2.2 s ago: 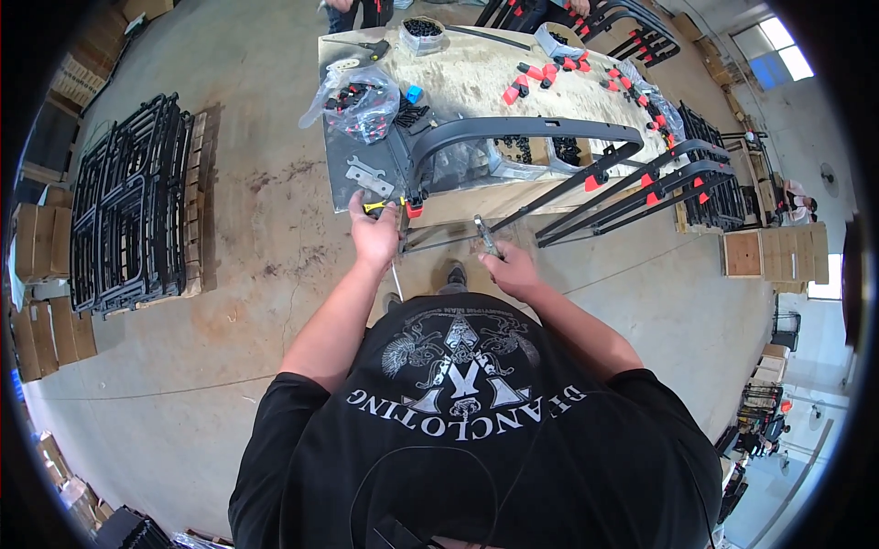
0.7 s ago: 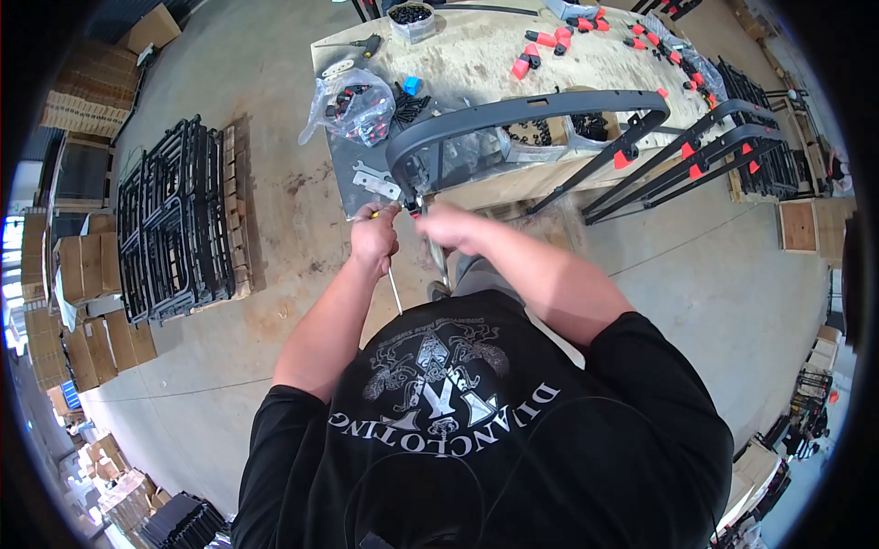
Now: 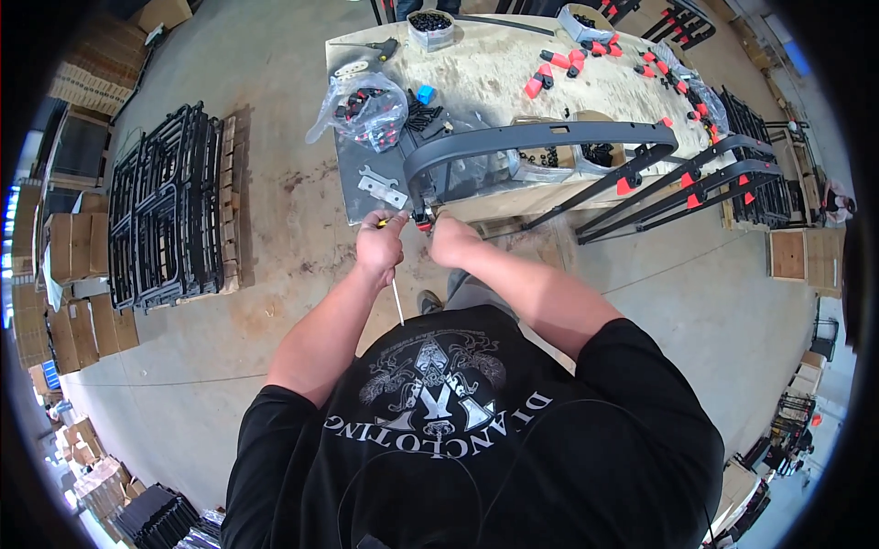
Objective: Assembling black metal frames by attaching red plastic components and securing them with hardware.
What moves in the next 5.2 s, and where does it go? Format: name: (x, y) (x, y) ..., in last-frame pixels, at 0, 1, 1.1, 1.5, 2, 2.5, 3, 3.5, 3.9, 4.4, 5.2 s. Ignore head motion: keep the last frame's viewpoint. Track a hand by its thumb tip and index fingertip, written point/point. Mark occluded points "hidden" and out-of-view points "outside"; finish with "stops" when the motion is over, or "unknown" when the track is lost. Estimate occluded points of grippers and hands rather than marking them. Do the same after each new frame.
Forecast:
silver ratchet wrench: (435, 226) (435, 227) (435, 252) (436, 258) (436, 263) (441, 263) (433, 238) (432, 244) (431, 246) (431, 246) (461, 232)
left hand: (400, 214)/(396, 221) (401, 213)/(397, 219) (400, 215)/(395, 221) (401, 215)/(394, 219) (399, 218)/(392, 222) (401, 216)/(394, 219) (400, 216)/(394, 219) (398, 218)/(390, 221) (399, 217)/(393, 220) (395, 240)/(372, 231) (406, 228)/(401, 235)
right hand: (432, 234)/(436, 230) (427, 245)/(433, 248) (422, 242)/(424, 251) (423, 244)/(426, 252) (424, 248)/(428, 260) (429, 251)/(435, 257) (428, 255)/(440, 247) (424, 262)/(437, 243) (417, 278)/(436, 253) (422, 273)/(444, 242) (450, 252)/(453, 247)

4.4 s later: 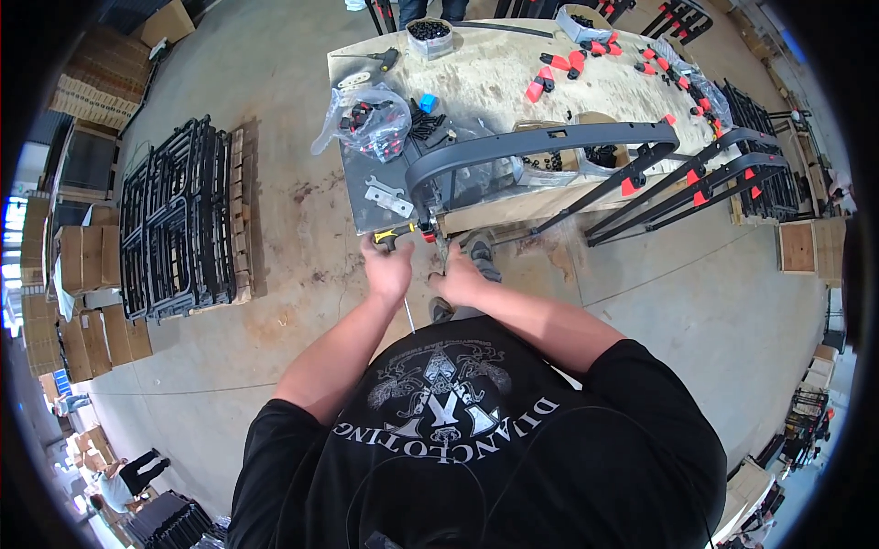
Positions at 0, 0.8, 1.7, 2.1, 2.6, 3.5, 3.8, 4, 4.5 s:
silver ratchet wrench: (442, 253) (471, 238) (581, 247) (612, 194) (609, 189) (628, 212) (632, 206) (633, 211) (633, 199)
yellow and black folding hex key tool: (387, 237) (392, 236) (388, 258) (630, 203) (642, 205) (632, 181) stops
left hand: (406, 247)/(383, 238) (417, 234)/(412, 241) (390, 267)/(392, 270) (625, 227)/(621, 211) (624, 193)/(620, 194) (638, 198)/(631, 192) (641, 194)/(636, 189) (642, 202)/(634, 191) (644, 194)/(639, 204)
right hand: (433, 278)/(455, 248) (461, 258)/(464, 253) (582, 270)/(578, 268) (619, 211)/(606, 212) (641, 215)/(630, 208) (640, 174)/(632, 179) (646, 169)/(633, 174) (645, 171)/(638, 186) (645, 167)/(637, 181)

